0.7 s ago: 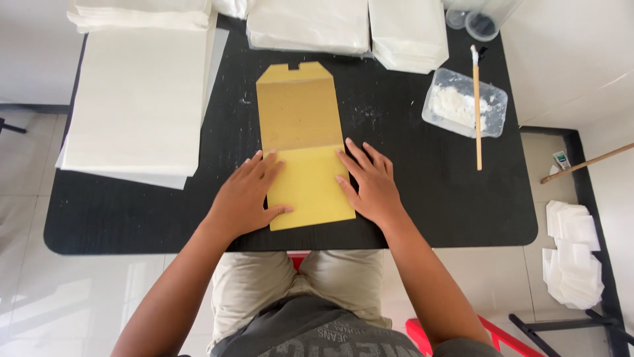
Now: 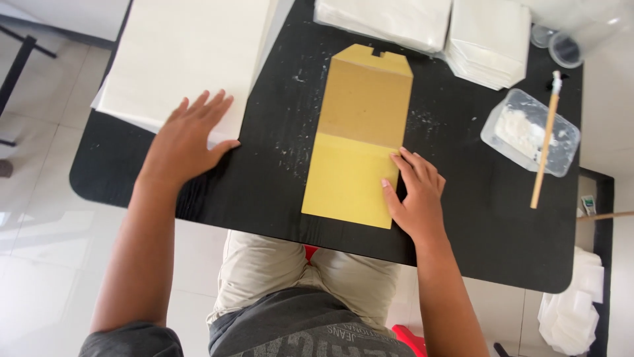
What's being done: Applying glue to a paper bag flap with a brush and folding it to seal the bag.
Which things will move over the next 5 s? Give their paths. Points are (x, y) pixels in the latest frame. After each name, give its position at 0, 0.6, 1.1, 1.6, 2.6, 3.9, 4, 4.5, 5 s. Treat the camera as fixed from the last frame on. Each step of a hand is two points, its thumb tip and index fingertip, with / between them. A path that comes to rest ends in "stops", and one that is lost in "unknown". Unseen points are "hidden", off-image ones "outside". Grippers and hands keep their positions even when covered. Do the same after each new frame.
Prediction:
white paper sheet: (183, 55) (183, 55) (183, 55) (183, 55) (175, 62) (141, 33) (136, 29) (177, 44) (198, 63)
left hand: (237, 146)/(234, 99) (226, 124)/(220, 102) (194, 107)/(196, 88) (204, 120)/(192, 58) (220, 116)/(229, 102) (202, 83)/(202, 83) (199, 81)/(200, 81) (176, 105)/(181, 109) (142, 141)/(148, 149)
right hand: (384, 182)/(391, 157) (386, 180)/(391, 156) (385, 179)/(389, 155) (383, 180)/(387, 156) (380, 179)/(385, 155) outside outside outside (298, 40)/(288, 44)

